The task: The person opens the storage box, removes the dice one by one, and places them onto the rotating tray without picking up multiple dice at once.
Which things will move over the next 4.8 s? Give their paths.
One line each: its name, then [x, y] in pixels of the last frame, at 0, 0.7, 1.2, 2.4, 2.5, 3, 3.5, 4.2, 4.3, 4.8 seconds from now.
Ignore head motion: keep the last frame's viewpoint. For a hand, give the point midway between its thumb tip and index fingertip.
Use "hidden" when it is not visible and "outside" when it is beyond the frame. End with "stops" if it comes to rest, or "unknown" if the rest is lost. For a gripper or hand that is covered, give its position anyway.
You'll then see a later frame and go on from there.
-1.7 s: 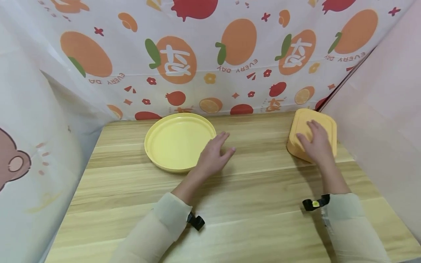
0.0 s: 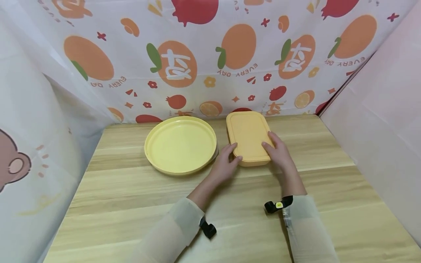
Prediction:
orange box lid: [251, 136] [248, 133] [249, 132] [254, 120] [257, 114] [291, 122] [292, 134] stops
right hand: [256, 136] [252, 135] [227, 158] [247, 135] [256, 131] [305, 130] [305, 145] [310, 146] [305, 140] [249, 147]

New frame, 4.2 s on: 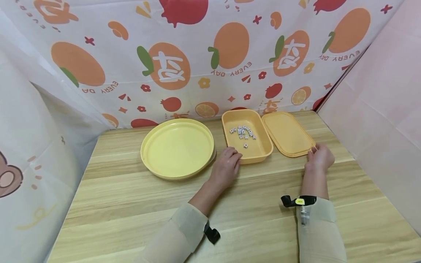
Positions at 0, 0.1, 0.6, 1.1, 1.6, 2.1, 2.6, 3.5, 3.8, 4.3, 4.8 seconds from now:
small white die: [245, 146] [245, 146] [245, 146] [245, 146] [245, 146] [245, 146] [245, 146] hidden hidden [218, 136] [189, 149]
left hand: [230, 158] [230, 158] [230, 158] [219, 157] [167, 158] [150, 165] [148, 169] stops
right hand: [308, 143] [303, 137] [246, 147] [240, 160] [239, 160] [238, 160] [235, 151] [233, 150] [232, 146] [206, 138] [176, 152]

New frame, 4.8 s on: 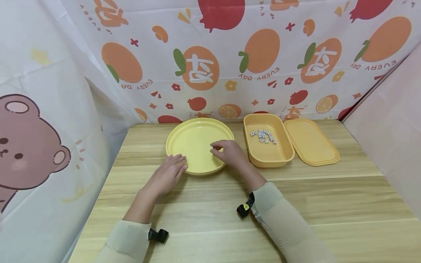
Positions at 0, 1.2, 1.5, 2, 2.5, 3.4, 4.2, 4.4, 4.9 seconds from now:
small white die: [213, 148] [209, 154] stops
small white die: hidden hidden hidden hidden hidden hidden [251, 135] [235, 140] [216, 153]
right hand: [200, 149] [197, 155] [196, 156] [198, 153] [243, 131] [255, 146] [239, 136] [223, 141] [202, 155]

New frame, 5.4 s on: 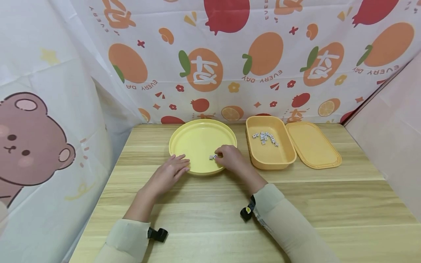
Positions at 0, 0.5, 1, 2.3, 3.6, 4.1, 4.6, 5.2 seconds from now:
small white die: hidden hidden hidden hidden [247, 134] [221, 145] [214, 150] [211, 150]
right hand: [204, 157] [204, 157] [224, 139] [251, 148] [235, 135] [209, 145] [202, 151] [203, 152]

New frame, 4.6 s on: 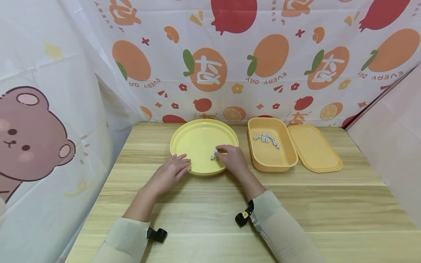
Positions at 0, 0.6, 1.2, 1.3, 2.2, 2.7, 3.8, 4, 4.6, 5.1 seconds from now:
small white die: hidden hidden hidden hidden hidden hidden [230, 143] [224, 148] [222, 161] [222, 161]
right hand: [204, 151] [205, 152] [251, 135] [259, 136] [254, 153] [251, 157] [219, 144] [213, 148] [211, 152] [222, 143]

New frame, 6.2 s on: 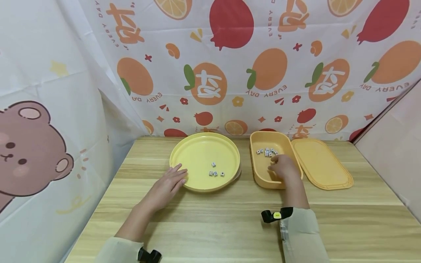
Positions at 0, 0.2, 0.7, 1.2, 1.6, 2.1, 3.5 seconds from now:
small white die: hidden hidden hidden [260, 152] [242, 151] [225, 162] hidden
right hand: [259, 165] [258, 170] [257, 170] [249, 154] [229, 151] [212, 162] [216, 160]

